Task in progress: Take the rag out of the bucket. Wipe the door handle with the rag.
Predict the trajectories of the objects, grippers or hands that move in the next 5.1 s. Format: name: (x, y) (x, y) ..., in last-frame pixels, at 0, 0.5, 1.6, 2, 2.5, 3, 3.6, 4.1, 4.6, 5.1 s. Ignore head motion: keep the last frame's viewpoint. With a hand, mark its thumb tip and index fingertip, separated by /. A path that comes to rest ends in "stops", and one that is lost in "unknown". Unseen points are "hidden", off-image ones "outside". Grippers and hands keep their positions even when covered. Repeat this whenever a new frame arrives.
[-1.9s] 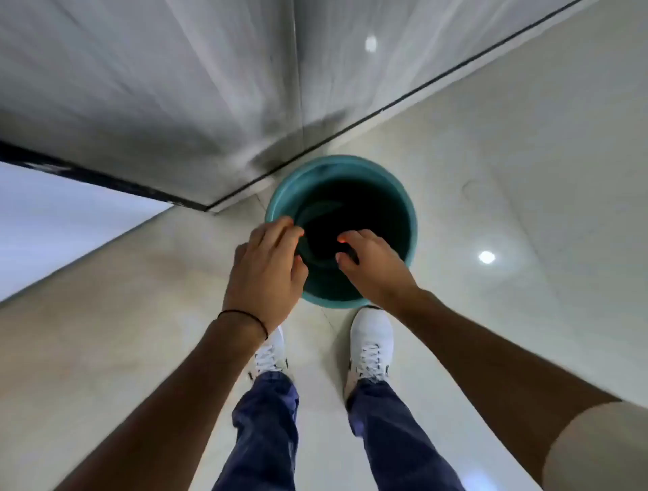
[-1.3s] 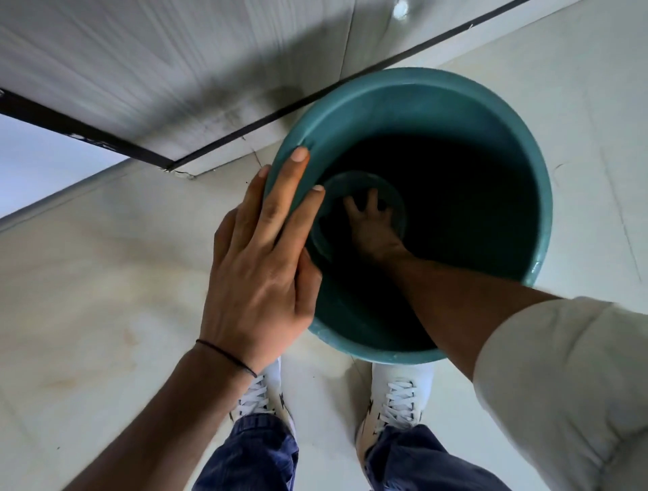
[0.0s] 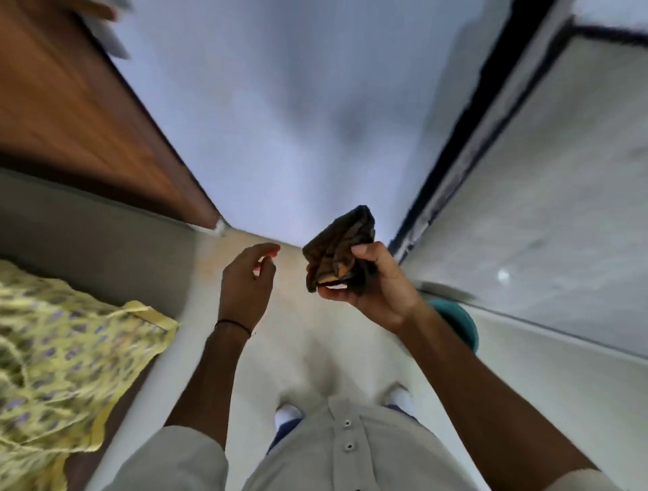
dark brown checked rag: (340, 250) (148, 98) outside (80, 3) (81, 5) (82, 6) outside (112, 28) (57, 10) (69, 19)
left hand: (267, 261)/(277, 247) (94, 152)/(106, 140) outside outside outside stops
right hand: (345, 250)/(324, 244) (151, 100)/(137, 82) (90, 19)/outside (90, 22)/outside (97, 21)/outside (98, 21)/outside (77, 12)/outside (107, 14)/(118, 16) (65, 2)/outside (72, 11)/(74, 9)

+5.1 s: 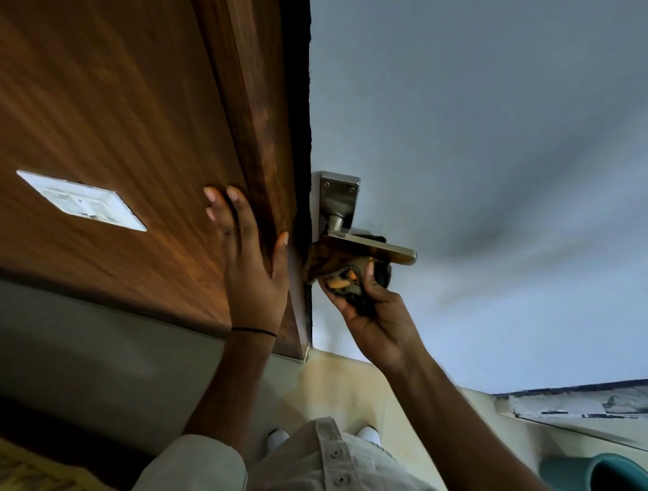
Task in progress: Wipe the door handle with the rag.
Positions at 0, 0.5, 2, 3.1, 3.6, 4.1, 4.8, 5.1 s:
dark brown checked rag: (349, 269) (353, 268) (348, 239) (446, 254) (372, 263) (391, 262) (384, 263) (336, 256)
left hand: (286, 231)/(232, 195) (285, 230)/(230, 195) (284, 230)/(233, 196) (287, 249)/(236, 212) (336, 280)/(326, 259) (343, 283)/(322, 262) (335, 287)/(318, 249) (331, 289)/(323, 268)
right hand: (363, 266)/(350, 252) (362, 267)/(355, 250) (356, 251)/(339, 225) (433, 259)/(444, 259) (406, 262)/(373, 263) (415, 270)/(386, 271) (411, 269)/(382, 271) (355, 263)/(329, 253)

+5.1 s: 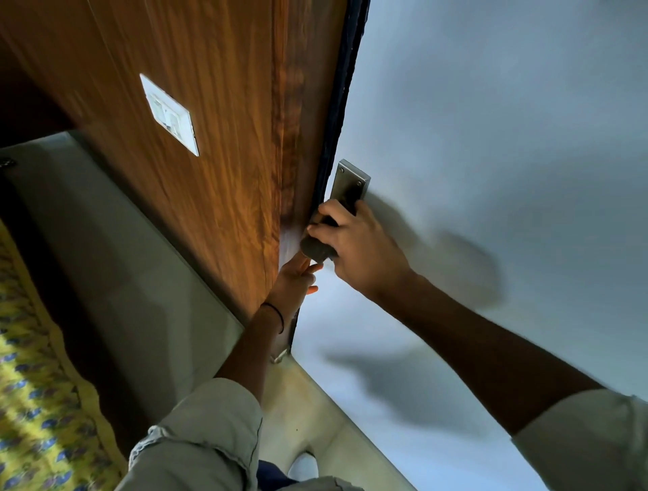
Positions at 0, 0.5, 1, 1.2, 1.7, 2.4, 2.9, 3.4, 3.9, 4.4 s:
dark brown checked rag: (322, 240) (409, 283) (355, 276) (351, 270) (338, 280) (331, 253) (354, 223) (363, 237) (355, 225) (377, 252)
left hand: (312, 278)/(316, 259) (305, 275)/(314, 266) (327, 261)/(310, 242) (343, 272)/(327, 248) (292, 253)/(298, 253) (311, 240)/(339, 239) (329, 203)/(325, 210) (348, 229)/(322, 231) (328, 201)/(334, 208) (366, 247)/(355, 247)
right hand: (336, 255)/(317, 233) (394, 273)/(397, 266) (343, 235)/(357, 265) (334, 225)/(340, 244) (369, 235)/(360, 240) (403, 226)/(395, 243) (397, 264)/(383, 277) (431, 258)/(386, 282) (421, 258)/(390, 277) (430, 262)/(389, 287)

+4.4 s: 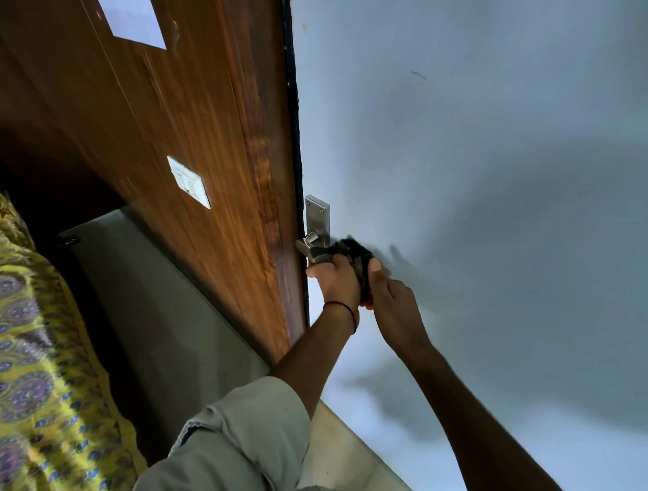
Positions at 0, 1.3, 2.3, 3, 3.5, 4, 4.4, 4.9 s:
dark brown checked rag: (348, 263) (338, 251) (340, 250) (320, 249) (356, 265) (328, 256) (349, 263) (319, 254)
left hand: (336, 259)/(331, 262) (307, 225)/(319, 230) (306, 234)/(302, 245) (293, 235)/(307, 232) (317, 245)/(324, 246) (299, 257)/(303, 258) (320, 242)/(319, 249) (301, 253)/(317, 256)
right hand: (377, 260)/(353, 287) (315, 205)/(293, 205) (320, 201)/(302, 201) (320, 201)/(302, 201) (323, 198)/(302, 199) (322, 202)/(305, 203) (325, 196)/(307, 201) (326, 205)/(307, 204)

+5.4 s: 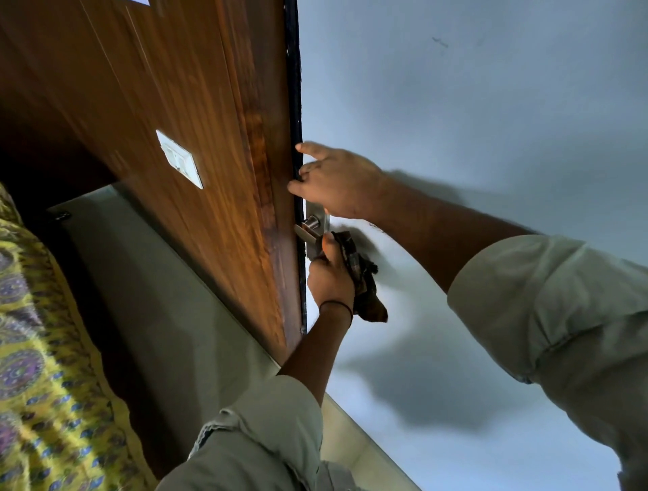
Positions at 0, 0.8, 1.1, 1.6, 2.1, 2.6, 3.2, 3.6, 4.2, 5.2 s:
dark brown checked rag: (359, 278) (311, 234) (303, 264) (263, 294) (254, 333) (267, 291) (327, 278) (320, 268) (303, 243) (318, 256)
left hand: (328, 235)/(347, 257) (290, 232)/(274, 238) (269, 244)/(269, 248) (209, 266)/(258, 263) (247, 285)/(272, 302) (267, 258)/(273, 263) (308, 234)/(312, 238) (301, 237)/(298, 229) (325, 269)/(312, 235) (352, 292)/(339, 249)
right hand: (325, 181)/(306, 181) (321, 189)/(300, 185) (318, 185)/(299, 184) (305, 269)/(313, 254) (289, 306)/(304, 293) (341, 258)/(355, 244) (343, 243)/(335, 264) (346, 249)/(334, 264) (360, 238)/(340, 249) (360, 233)/(342, 258)

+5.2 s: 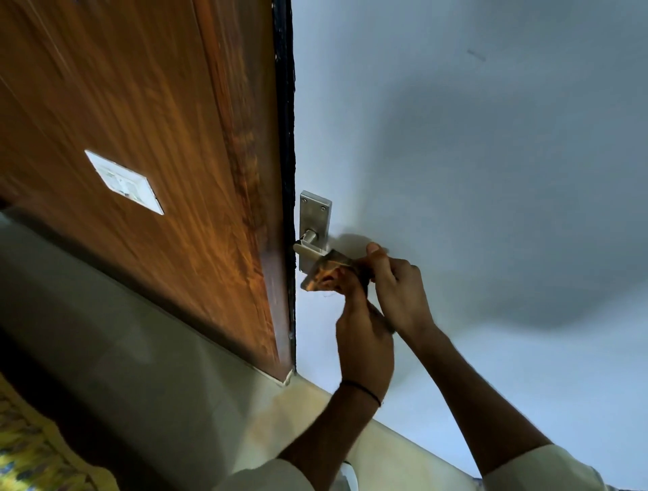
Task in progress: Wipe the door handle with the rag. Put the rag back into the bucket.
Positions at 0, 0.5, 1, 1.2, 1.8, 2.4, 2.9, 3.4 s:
dark brown checked rag: (332, 274) (370, 380) (384, 453) outside outside outside outside outside
left hand: (375, 304)/(353, 263) (343, 352)/(358, 328) (375, 416)/(374, 376) (436, 460)/(429, 402) outside outside outside outside
right hand: (375, 244)/(354, 270) (405, 263)/(387, 269) (372, 480)/(420, 415) outside outside outside outside outside

